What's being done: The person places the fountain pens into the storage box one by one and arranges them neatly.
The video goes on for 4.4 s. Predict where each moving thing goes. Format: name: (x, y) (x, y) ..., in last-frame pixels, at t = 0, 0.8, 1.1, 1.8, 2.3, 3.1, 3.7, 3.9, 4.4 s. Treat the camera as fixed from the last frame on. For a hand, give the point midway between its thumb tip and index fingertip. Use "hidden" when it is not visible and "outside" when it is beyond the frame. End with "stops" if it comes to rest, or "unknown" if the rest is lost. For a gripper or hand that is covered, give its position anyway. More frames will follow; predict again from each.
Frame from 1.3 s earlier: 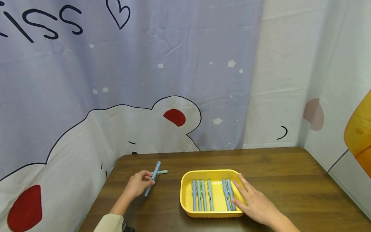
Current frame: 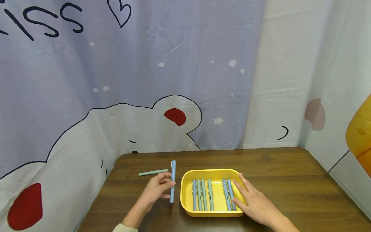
blue fountain pen: (173, 182) (187, 184) (195, 185) (208, 187) (212, 190) (218, 192) (220, 194) stops
left hand: (173, 177) (187, 178) (195, 180) (207, 183) (211, 185) (217, 191) (219, 193) stops

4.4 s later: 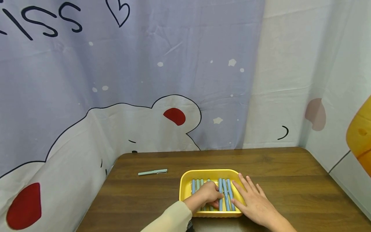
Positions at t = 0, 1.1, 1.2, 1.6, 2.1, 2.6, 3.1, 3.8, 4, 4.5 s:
left hand: (220, 194) (214, 187) (213, 183) (206, 176) (186, 171) (170, 169) (161, 167) (155, 169) (154, 170) (153, 171)

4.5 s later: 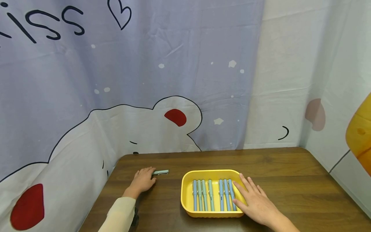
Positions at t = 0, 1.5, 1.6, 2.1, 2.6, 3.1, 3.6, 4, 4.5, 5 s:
green fountain pen: (154, 173) (156, 171) (158, 171) (164, 170) (171, 173) (178, 175) (185, 177) (191, 178) (199, 181) (205, 184)
left hand: (154, 172) (154, 170) (157, 170) (164, 168) (172, 171) (178, 172) (185, 174) (190, 175) (198, 179) (204, 181)

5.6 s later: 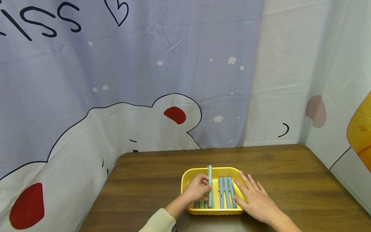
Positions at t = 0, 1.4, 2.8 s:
green fountain pen: (210, 186) (217, 192) (217, 193)
left hand: (209, 183) (216, 192) (210, 186)

